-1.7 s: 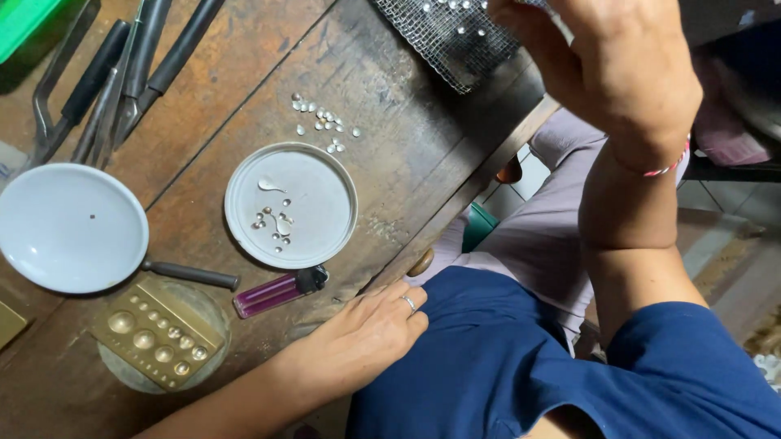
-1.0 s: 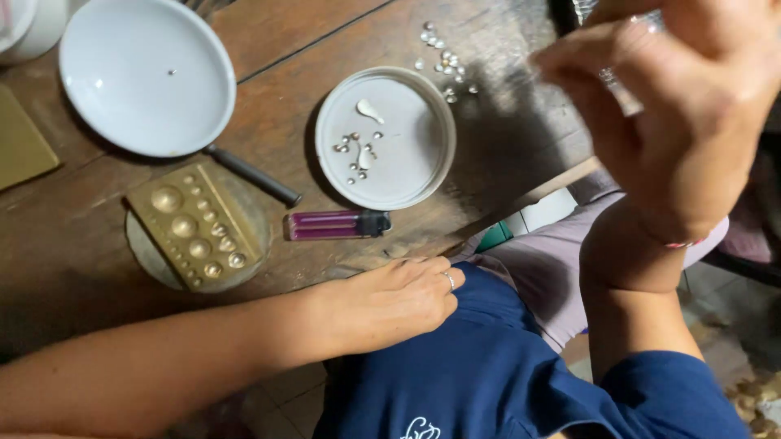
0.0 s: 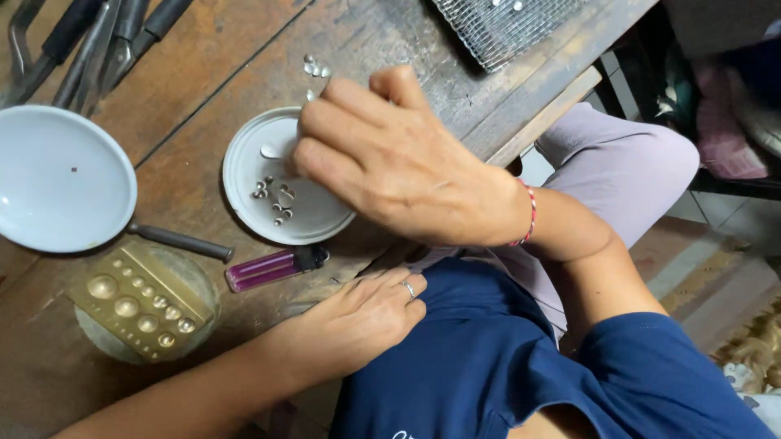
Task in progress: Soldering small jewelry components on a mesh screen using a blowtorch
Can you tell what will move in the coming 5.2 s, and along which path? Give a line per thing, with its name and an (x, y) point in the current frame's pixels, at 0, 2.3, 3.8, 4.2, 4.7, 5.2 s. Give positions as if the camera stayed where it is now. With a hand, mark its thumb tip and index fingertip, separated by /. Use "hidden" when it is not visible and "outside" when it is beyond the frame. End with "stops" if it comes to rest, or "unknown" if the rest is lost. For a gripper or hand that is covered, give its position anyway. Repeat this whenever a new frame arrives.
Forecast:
left hand: (401, 309)/(400, 320) (401, 305)/(398, 319) (412, 295)/(408, 303) (420, 295)/(410, 304) (400, 309)/(406, 306) (405, 300)/(408, 305)
right hand: (303, 158)/(310, 160) outside (324, 133)/(359, 144) (315, 155)/(336, 166) (333, 188)/(360, 171) (344, 158)/(364, 164)

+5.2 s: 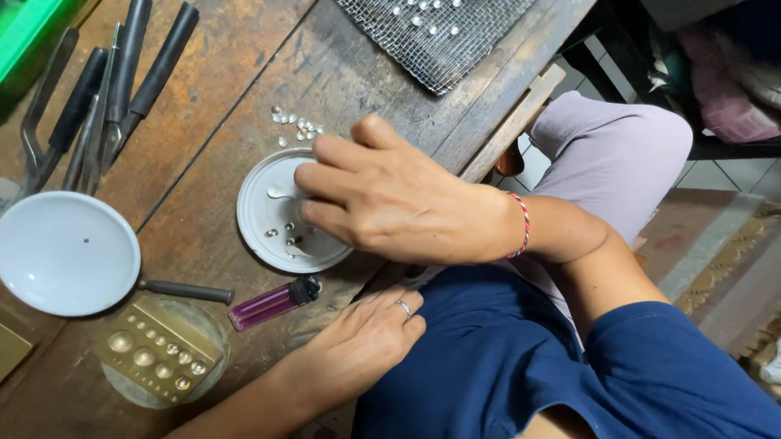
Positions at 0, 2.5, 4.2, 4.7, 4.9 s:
left hand: (401, 325)/(406, 329) (389, 324)/(391, 334) stops
right hand: (309, 211)/(331, 212) (321, 135)/(329, 138) unknown

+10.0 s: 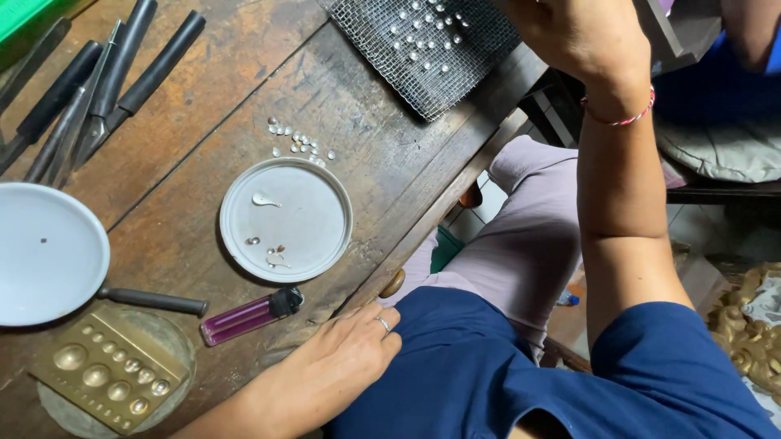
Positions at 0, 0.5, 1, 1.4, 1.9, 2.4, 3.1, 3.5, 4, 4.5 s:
left hand: (373, 350)/(379, 355) (372, 346)/(381, 354) (358, 350)/(379, 356) (362, 357)/(392, 342) (382, 342)/(380, 355) (382, 345)/(379, 356) (376, 349)/(381, 349) (369, 350)/(379, 357) stops

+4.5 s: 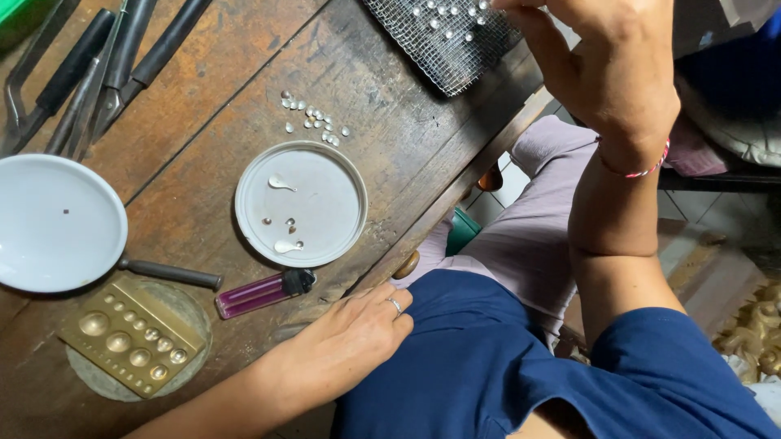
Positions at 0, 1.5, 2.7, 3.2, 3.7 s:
left hand: (381, 327)/(388, 338) (390, 323)/(396, 314) (382, 321)/(390, 330) stops

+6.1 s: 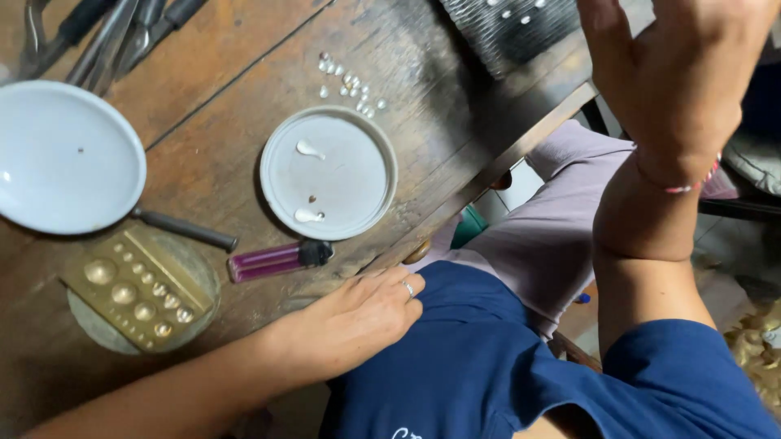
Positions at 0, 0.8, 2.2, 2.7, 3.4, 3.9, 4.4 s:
left hand: (391, 310)/(392, 325) (400, 306)/(397, 317) (394, 310)/(393, 317) (393, 306)/(398, 319) (406, 302)/(396, 315) (406, 296)/(405, 303) (415, 299)/(419, 291)
right hand: outside/(646, 5) (295, 193)/(330, 191) outside/(677, 14) unknown

